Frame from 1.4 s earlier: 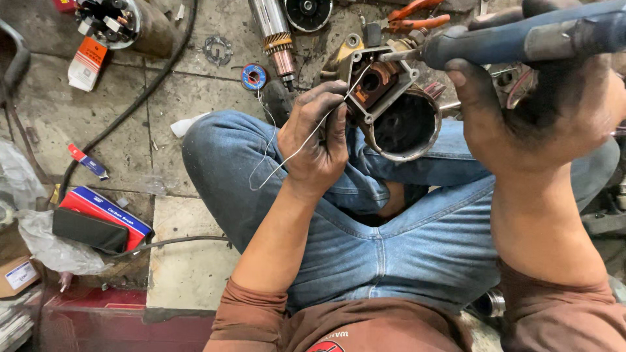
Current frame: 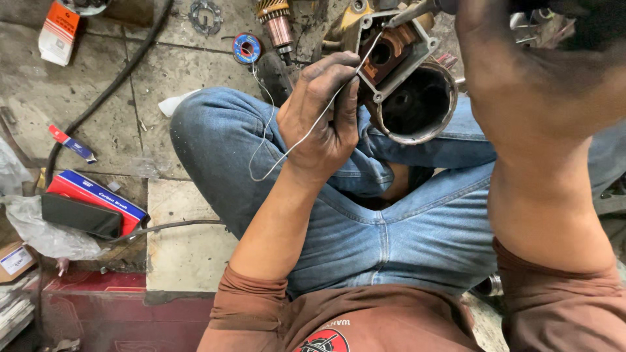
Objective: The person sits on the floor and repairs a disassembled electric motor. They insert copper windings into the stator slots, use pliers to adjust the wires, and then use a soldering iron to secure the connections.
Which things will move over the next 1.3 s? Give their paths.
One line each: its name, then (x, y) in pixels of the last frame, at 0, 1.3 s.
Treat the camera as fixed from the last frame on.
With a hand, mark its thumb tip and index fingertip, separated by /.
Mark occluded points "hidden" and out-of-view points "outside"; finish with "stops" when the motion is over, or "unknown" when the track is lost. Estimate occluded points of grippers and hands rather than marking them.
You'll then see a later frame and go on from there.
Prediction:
blue-handled soldering iron: (440, 5) (412, 12)
right hand: (500, 20)/(506, 17) outside

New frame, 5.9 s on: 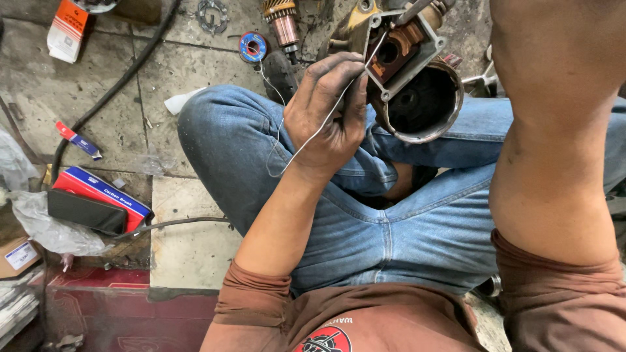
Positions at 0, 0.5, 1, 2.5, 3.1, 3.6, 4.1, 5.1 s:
metal starter motor housing: (408, 72) (408, 72) (408, 72) (408, 72) (408, 72) (408, 72) (390, 83) (391, 77)
silver solder wire: (311, 138) (312, 139) (317, 140) (333, 122) (319, 122) (296, 112) (338, 115) (338, 115)
left hand: (365, 74)/(357, 65) (366, 74)/(358, 65) (372, 73)/(364, 62) (360, 70)/(356, 60) (350, 72)/(342, 63) (324, 63)/(313, 37) (387, 97)/(337, 10) (382, 114)/(328, 85)

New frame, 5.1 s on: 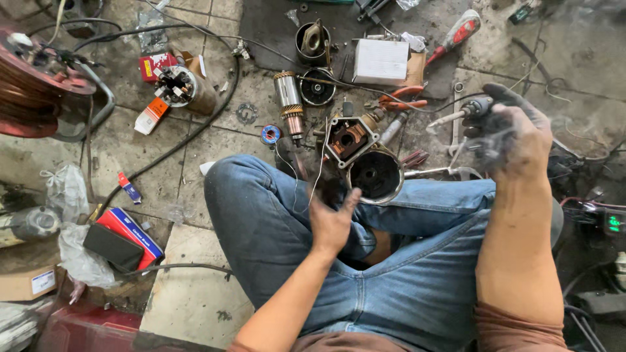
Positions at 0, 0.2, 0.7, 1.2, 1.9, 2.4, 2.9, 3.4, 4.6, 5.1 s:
blue-handled soldering iron: (475, 108) (468, 112) (431, 105) (419, 99) (429, 115) (401, 111) (442, 106) (478, 109) (461, 70) (463, 69)
metal starter motor housing: (362, 158) (362, 157) (348, 165) (347, 161) (347, 161) (351, 161) (348, 154) (347, 157) stops
left hand: (361, 187)/(322, 163) (377, 187)/(362, 166) (341, 190)/(332, 168) (423, 115)/(420, 104) (394, 196)/(380, 181) (361, 190)/(336, 167) (347, 197)/(331, 169) (359, 217)/(318, 173) (382, 224)/(328, 174) (383, 225)/(328, 174)
right hand: (494, 101)/(487, 80) (466, 112)/(464, 84) (445, 109)/(452, 88) (438, 120)/(447, 85) (425, 134)/(430, 117) (393, 119)/(388, 112) (449, 112)/(438, 102) (497, 125)/(497, 96) (494, 71)/(468, 52) (493, 66)/(465, 48)

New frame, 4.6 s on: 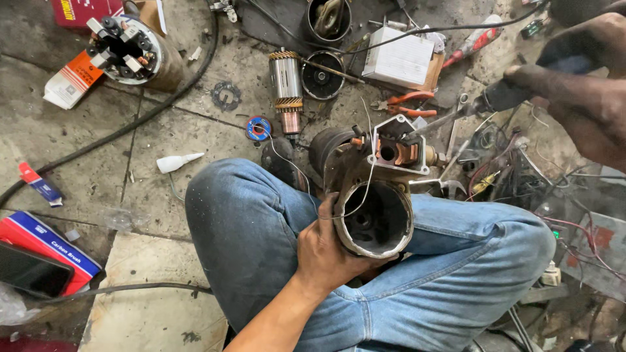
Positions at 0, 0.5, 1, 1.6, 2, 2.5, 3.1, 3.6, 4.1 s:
blue-handled soldering iron: (504, 95) (507, 95) (506, 94) (498, 97) (493, 98) (496, 96) (498, 97) (531, 93) (460, 151)
left hand: (394, 254)/(336, 191) (395, 255)/(336, 191) (392, 256)/(335, 191) (388, 251)/(332, 191) (386, 252)/(328, 189) (386, 252)/(327, 190) (385, 250)/(332, 189) (385, 248)/(334, 191) (377, 246)/(333, 189)
right hand: (539, 105)/(522, 79) (538, 99)/(521, 74) (538, 98)/(519, 75) (536, 104)/(512, 75) (536, 104)/(507, 76) (538, 101)/(514, 71) (542, 105)/(513, 73) (555, 99)/(544, 68) (445, 149)/(441, 142)

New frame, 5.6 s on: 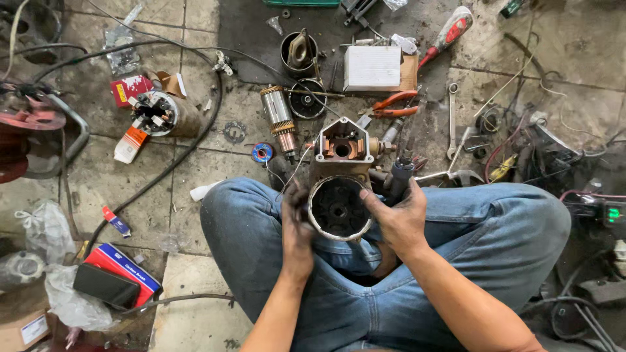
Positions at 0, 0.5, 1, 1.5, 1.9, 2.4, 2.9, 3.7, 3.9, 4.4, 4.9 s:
blue-handled soldering iron: (401, 174) (406, 184) (421, 221) (488, 190) (482, 204) (455, 191) (446, 189) (445, 189) (444, 189) (458, 196) (445, 194)
metal starter motor housing: (340, 180) (345, 183) (330, 178) (326, 181) (336, 184) stops
left hand: (325, 222)/(297, 182) (325, 214)/(316, 170) (321, 177)/(307, 133) (324, 195)/(296, 130) (338, 211)/(294, 138) (334, 208)/(288, 133) (334, 207)/(289, 135) (333, 208)/(291, 135) (333, 208)/(293, 133) stops
right hand: (360, 188)/(374, 168) (366, 194)/(381, 182) (391, 218)/(399, 217) (507, 203)/(501, 177) (502, 219)/(498, 194) (470, 207)/(465, 183) (468, 207)/(460, 181) (472, 203)/(460, 180) (471, 203)/(461, 181) (476, 211)/(473, 191) (465, 210)/(460, 188)

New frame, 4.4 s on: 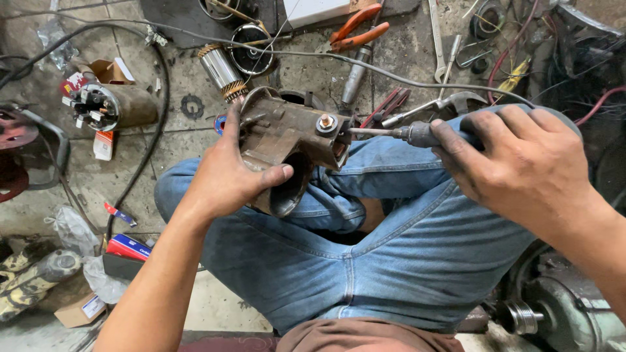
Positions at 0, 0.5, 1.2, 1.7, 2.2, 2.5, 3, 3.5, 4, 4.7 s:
blue-handled soldering iron: (421, 134) (404, 135) (402, 134) (443, 140) (460, 136) (426, 136) (408, 129) (401, 128) (395, 123) (394, 121)
metal starter motor housing: (289, 145) (288, 145) (289, 146) (286, 145) (280, 156) (287, 148) (281, 143) (281, 141) (293, 143) (292, 140)
left hand: (289, 175)/(237, 98) (288, 176)/(237, 99) (287, 178)/(235, 99) (283, 175)/(237, 100) (267, 190)/(229, 113) (279, 176)/(235, 103) (275, 157)/(235, 91) (277, 154)/(233, 91) (299, 141)/(245, 88) (302, 139)/(249, 87)
right hand: (445, 149)/(436, 125) (432, 149)/(421, 124) (443, 148)/(420, 123) (471, 166)/(465, 132) (482, 148)/(478, 122) (449, 151)/(445, 128) (428, 143)/(424, 118) (423, 141)/(413, 117) (424, 133)/(408, 112) (419, 129)/(408, 111)

